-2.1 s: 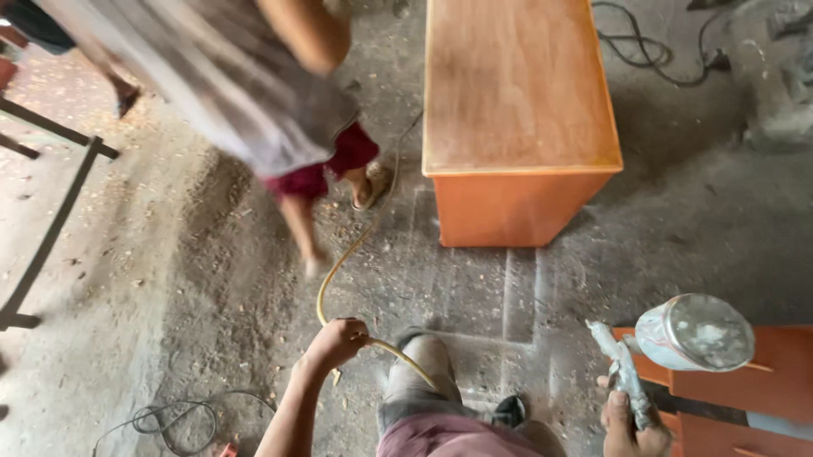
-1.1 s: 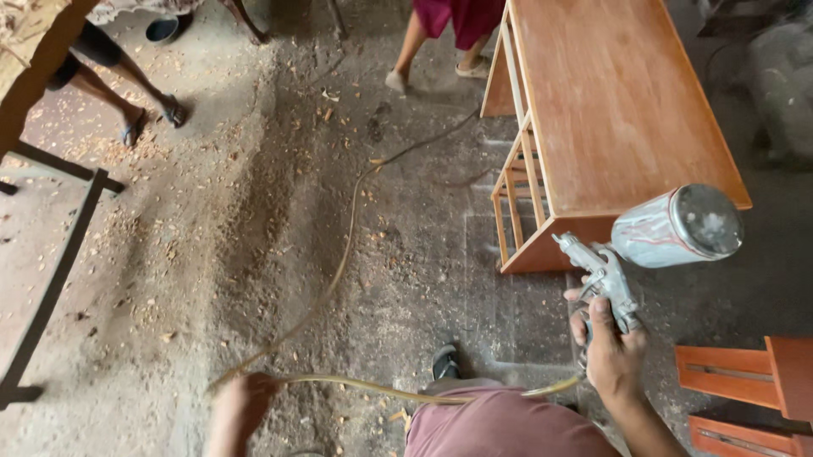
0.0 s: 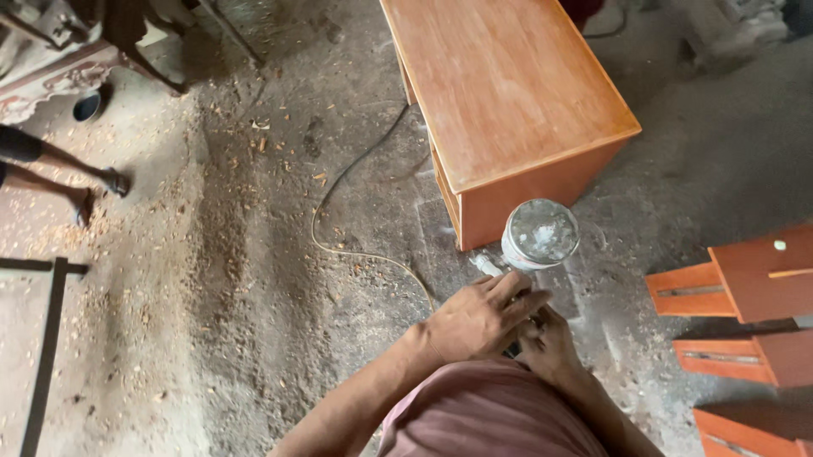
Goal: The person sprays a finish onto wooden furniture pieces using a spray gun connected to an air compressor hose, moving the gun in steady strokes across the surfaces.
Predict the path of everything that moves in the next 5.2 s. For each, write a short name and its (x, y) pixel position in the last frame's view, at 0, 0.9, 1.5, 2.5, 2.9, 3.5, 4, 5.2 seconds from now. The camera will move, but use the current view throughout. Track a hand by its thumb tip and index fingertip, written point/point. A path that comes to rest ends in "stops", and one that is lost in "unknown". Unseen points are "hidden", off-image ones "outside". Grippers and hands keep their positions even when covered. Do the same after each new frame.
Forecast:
metal spray gun with paint cup: (521, 254) (764, 192) (521, 253) (572, 244) (611, 227) (667, 203) (717, 189) (729, 177)
long yellowish air hose: (387, 260) (458, 335) (387, 319) (415, 307) (431, 298) (458, 290) (467, 290) (450, 281)
left hand: (519, 335)/(539, 301) (441, 338)/(443, 326) (459, 319)/(461, 316) (494, 310)/(490, 309) (507, 305)/(503, 305) (536, 301)/(529, 301) (542, 299)/(536, 297) (453, 285)/(451, 279)
right hand: (517, 324)/(519, 304) (776, 248)/(752, 194) (524, 280)/(529, 268) (568, 272)/(576, 261) (602, 256)/(612, 248) (654, 231)/(664, 230) (697, 216)/(700, 220) (718, 207)/(697, 204)

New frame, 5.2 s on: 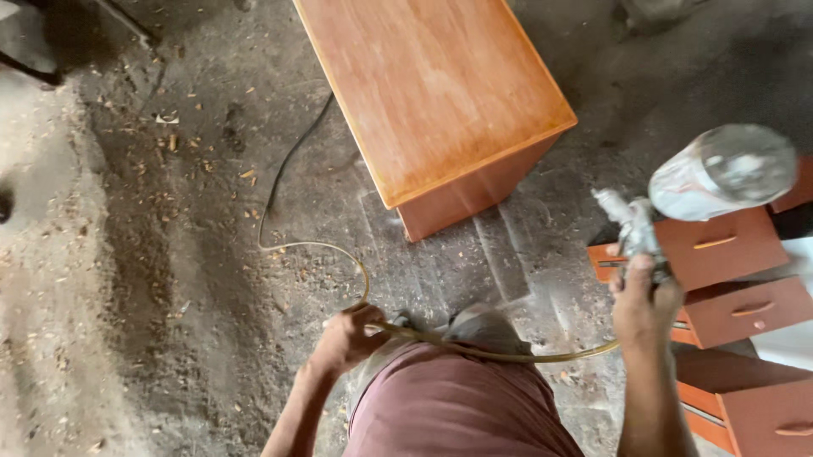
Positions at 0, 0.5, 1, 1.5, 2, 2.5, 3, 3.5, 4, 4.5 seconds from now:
metal spray gun with paint cup: (654, 216) (711, 55) (663, 30) (679, 74) (654, 17) (677, 102) (519, 222) (345, 198) (216, 108) (228, 49)
long yellowish air hose: (381, 326) (418, 276) (531, 247) (590, 212) (586, 212) (546, 252) (430, 414) (264, 456) (89, 352) (44, 155)
left hand: (385, 330)/(381, 324) (401, 287)/(393, 278) (533, 248)/(522, 258) (596, 212)/(585, 234) (591, 216)/(584, 238) (545, 257)/(536, 275) (430, 425)/(421, 433) outside (78, 362)/(63, 353) (29, 159)/(23, 148)
right hand: (644, 253)/(623, 240) (726, 81)/(688, 98) (681, 54)/(676, 65) (719, 90)/(721, 101) (670, 40)/(673, 48) (691, 127)/(696, 131) (553, 251)/(551, 251) (363, 237)/(368, 223) (229, 141)/(237, 137) (218, 83)/(229, 82)

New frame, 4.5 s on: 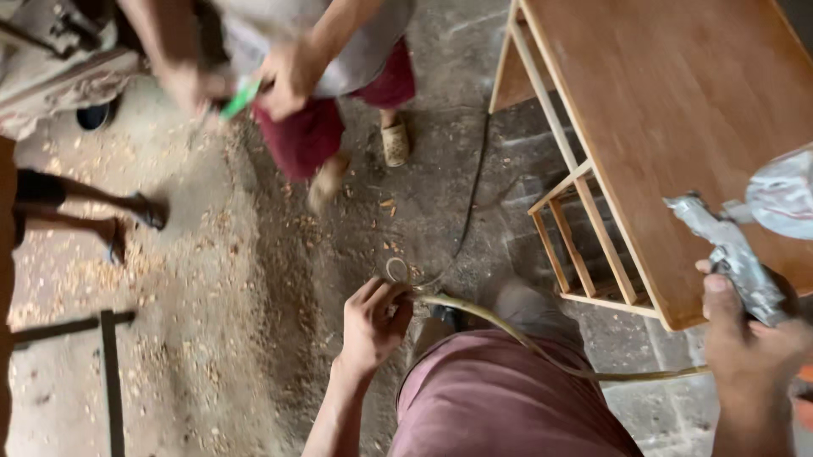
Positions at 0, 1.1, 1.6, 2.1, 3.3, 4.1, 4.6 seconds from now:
metal spray gun with paint cup: (737, 235) outside (567, 33) outside outside outside outside
long yellowish air hose: (426, 298) outside outside outside outside outside (327, 5)
left hand: (407, 300)/(408, 291) outside outside outside outside outside outside
right hand: (714, 275)/(713, 267) outside outside/(601, 2) outside outside outside outside

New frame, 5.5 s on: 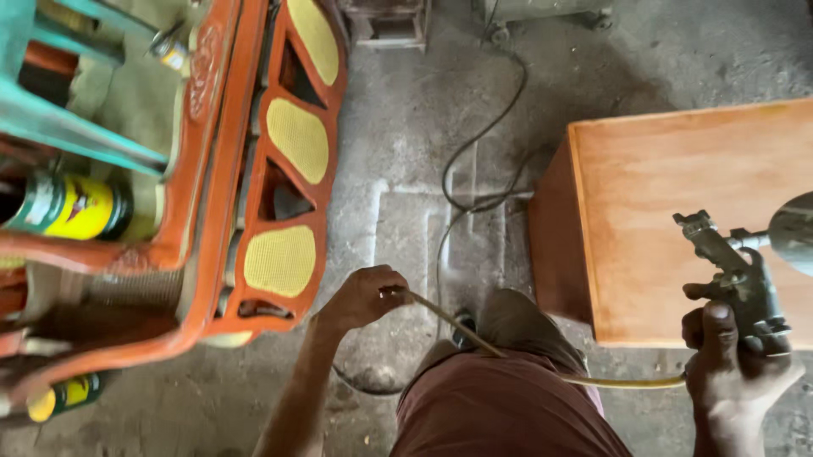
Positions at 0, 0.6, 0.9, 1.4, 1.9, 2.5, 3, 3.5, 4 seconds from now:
metal spray gun with paint cup: (743, 260) (589, 23) outside outside (598, 25) (727, 164) (798, 411) outside outside
long yellowish air hose: (417, 298) (392, 105) (370, 39) outside (371, 76) (408, 247) (396, 429) outside outside
left hand: (410, 299)/(404, 291) (377, 104)/(376, 99) (358, 31)/(358, 30) outside (372, 79)/(367, 71) (400, 250)/(395, 241) (373, 421)/(379, 423) outside outside
right hand: (720, 299)/(742, 256) (564, 61)/(572, 56) outside outside (564, 43)/(594, 34) (694, 188)/(718, 171) outside outside outside

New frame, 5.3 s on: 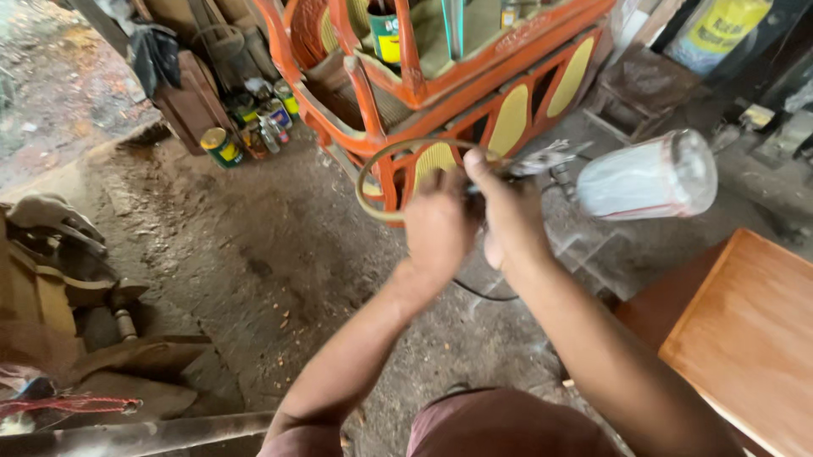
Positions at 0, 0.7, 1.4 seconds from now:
metal spray gun with paint cup: (572, 171) (739, 139) (748, 395)
long yellowish air hose: (368, 171) (386, 344) (419, 373)
left hand: (471, 192)/(465, 169) (372, 355)/(373, 347) (468, 394)/(463, 390)
right hand: (479, 163)/(480, 160) (695, 162)/(676, 151) (706, 428)/(709, 406)

